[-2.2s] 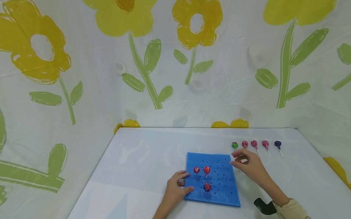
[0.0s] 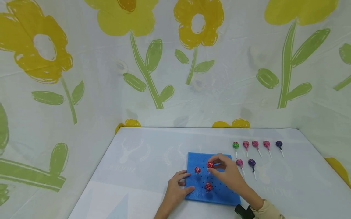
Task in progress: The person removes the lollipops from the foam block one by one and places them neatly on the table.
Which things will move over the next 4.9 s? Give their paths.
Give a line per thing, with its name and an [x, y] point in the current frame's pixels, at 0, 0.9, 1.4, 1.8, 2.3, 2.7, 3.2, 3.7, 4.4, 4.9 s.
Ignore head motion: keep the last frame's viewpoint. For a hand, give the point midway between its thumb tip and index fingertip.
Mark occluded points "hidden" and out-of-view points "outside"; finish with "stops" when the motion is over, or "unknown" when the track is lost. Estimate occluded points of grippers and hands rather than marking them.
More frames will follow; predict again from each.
red-pink lollipop: [210, 165] [232, 155] [245, 154] [254, 154] [261, 155] [264, 156] [265, 159] [264, 163] stops
right hand: [207, 167] [230, 155] [243, 154] [252, 154] [259, 154] [261, 156] [261, 159] [261, 162] [263, 163] [264, 162]

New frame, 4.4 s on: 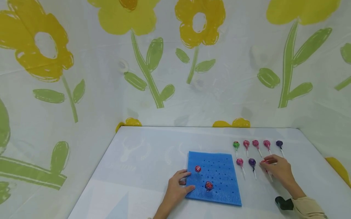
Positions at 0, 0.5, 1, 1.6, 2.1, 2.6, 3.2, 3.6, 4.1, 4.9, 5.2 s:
purple lollipop with red top: [209, 186] [209, 186] [209, 186] [209, 186] [209, 186] [209, 186] [207, 187] [208, 184] [224, 174] [252, 165] [260, 164]
right hand: [263, 163] [265, 161] [256, 158] [239, 162] [230, 169] [218, 180] [204, 188] [205, 185] [221, 175] [249, 165] [257, 163]

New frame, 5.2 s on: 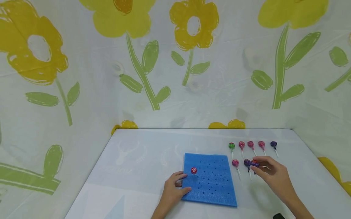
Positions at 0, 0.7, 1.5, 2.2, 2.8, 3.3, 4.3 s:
purple lollipop with red top: [254, 164] [269, 161] [271, 163] stops
right hand: [252, 164] [266, 159] [270, 163] [270, 165] [257, 159] [234, 158] [199, 169]

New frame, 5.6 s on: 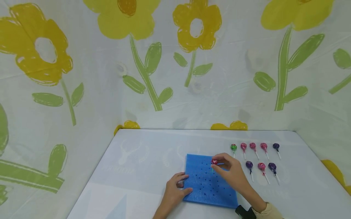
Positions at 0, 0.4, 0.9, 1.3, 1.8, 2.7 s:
magenta lollipop with red top: [214, 162] [233, 158] [247, 158] [258, 158] [271, 157] [283, 161]
right hand: [212, 163] [231, 158] [245, 157] [256, 158] [268, 156] [280, 160]

